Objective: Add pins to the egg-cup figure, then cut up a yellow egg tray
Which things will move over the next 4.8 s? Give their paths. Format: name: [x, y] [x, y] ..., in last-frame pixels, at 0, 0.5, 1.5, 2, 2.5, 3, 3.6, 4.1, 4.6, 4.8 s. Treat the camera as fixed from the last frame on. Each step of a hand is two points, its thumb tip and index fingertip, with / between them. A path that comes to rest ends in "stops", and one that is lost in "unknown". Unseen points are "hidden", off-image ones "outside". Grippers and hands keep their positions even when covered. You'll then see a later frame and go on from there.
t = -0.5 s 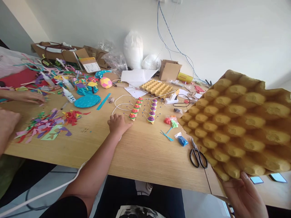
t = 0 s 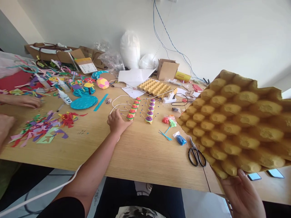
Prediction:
red and green egg-cup caterpillar: [134, 109] [134, 109] [129, 107] [126, 107] stops
purple egg-cup caterpillar: [151, 110] [151, 110] [151, 110] [151, 110] [151, 110] [151, 110] [148, 112] [143, 111] [140, 111] [140, 110]
left hand: [131, 120]/[120, 110] [132, 119]/[131, 113] [125, 117]/[125, 113] [122, 117]/[121, 113] [131, 119]/[130, 110] [148, 122]/[152, 117] [145, 122]/[148, 119] [140, 121]/[142, 119] [135, 120]/[138, 117] [134, 119]/[138, 116]

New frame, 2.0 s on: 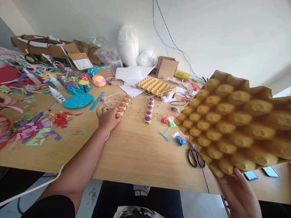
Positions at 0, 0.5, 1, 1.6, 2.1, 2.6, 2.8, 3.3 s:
yellow egg tray: [234, 122] [234, 123] [241, 126] [239, 124] [236, 123] [235, 123] [234, 123] [233, 125]
purple egg-cup caterpillar: [150, 110] [150, 110] [150, 109] [147, 111] [142, 110] [138, 110] [138, 109] [137, 107]
left hand: [119, 117]/[118, 112] [129, 119]/[128, 110] [147, 121]/[151, 116] [144, 122]/[146, 119] [138, 121]/[140, 119] [133, 120]/[136, 117] [132, 119]/[136, 116] [132, 119]/[137, 112]
right hand: [234, 161]/[232, 149] [233, 160]/[231, 149] [240, 167]/[238, 155] [239, 164]/[237, 153] [235, 163]/[234, 152] [234, 161]/[231, 151] stops

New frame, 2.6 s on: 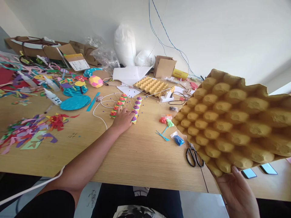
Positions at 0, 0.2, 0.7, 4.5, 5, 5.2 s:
bag of blue clay: [178, 139] [178, 139] [178, 139] [178, 139] [181, 142] [187, 138]
bags of red and green clay: [167, 121] [167, 121] [167, 121] [190, 111] [191, 117] [191, 117]
left hand: [131, 121]/[134, 117] [130, 120]/[134, 117] [130, 119]/[135, 112] [192, 114]/[191, 105] [175, 140]/[181, 139] [183, 140]/[188, 136]

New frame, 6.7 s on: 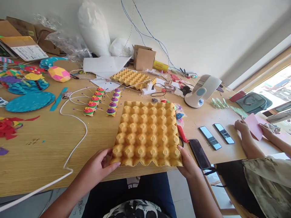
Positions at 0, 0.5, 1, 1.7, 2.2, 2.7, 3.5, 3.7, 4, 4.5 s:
yellow egg tray: [147, 133] [169, 108] [137, 151] [139, 145] [142, 143] [142, 143] [145, 135] stops
black scissors: [175, 137] [175, 137] [175, 137] [175, 137] [174, 137] [181, 141] [174, 161] [172, 168] [169, 179] [165, 194]
left hand: [118, 160]/[116, 150] [103, 122]/[117, 122] [95, 141]/[104, 136] [102, 165]/[99, 152] [121, 172]/[129, 159] [123, 169]/[130, 158] [141, 156]/[146, 144] [140, 158]/[148, 143] [140, 157]/[147, 144] [139, 160]/[147, 144]
right hand: [177, 145]/[171, 145] [186, 134]/[184, 132] [174, 140]/[170, 139] [174, 134]/[173, 128] [174, 141]/[174, 137] [181, 143]/[178, 138] unknown

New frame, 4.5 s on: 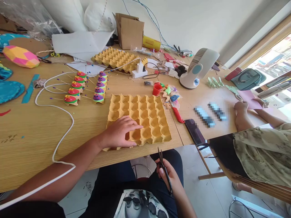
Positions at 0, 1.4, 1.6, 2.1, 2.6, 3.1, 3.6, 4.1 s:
yellow egg tray: [138, 120] [140, 123] [139, 123] [139, 123] [139, 123] [139, 123] [139, 123] [140, 126]
black scissors: [164, 170] [156, 167] [155, 166] [154, 164] stops
left hand: [136, 143]/[143, 128] [135, 143]/[143, 131] [135, 143]/[143, 131] [135, 143]/[144, 131] [136, 143]/[144, 132] [136, 143]/[144, 131] [136, 145]/[144, 133] [136, 147]/[145, 136]
right hand: [159, 167]/[155, 163] [151, 165]/[151, 158] [151, 164]/[150, 159] [150, 163]/[149, 160] [149, 162]/[149, 163] [149, 162]/[149, 163] [149, 166]/[149, 161] [149, 165]/[148, 160]

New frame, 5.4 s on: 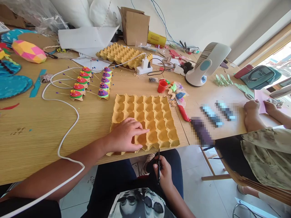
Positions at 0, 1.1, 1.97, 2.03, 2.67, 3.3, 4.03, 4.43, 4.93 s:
right hand: [154, 163]/[154, 161] [155, 162]/[154, 160] [154, 159]/[153, 159] [154, 158]/[153, 159] [152, 161]/[153, 161] [155, 156]/[153, 156] [154, 154]/[154, 159] [154, 154]/[154, 158] [156, 158]/[155, 160]

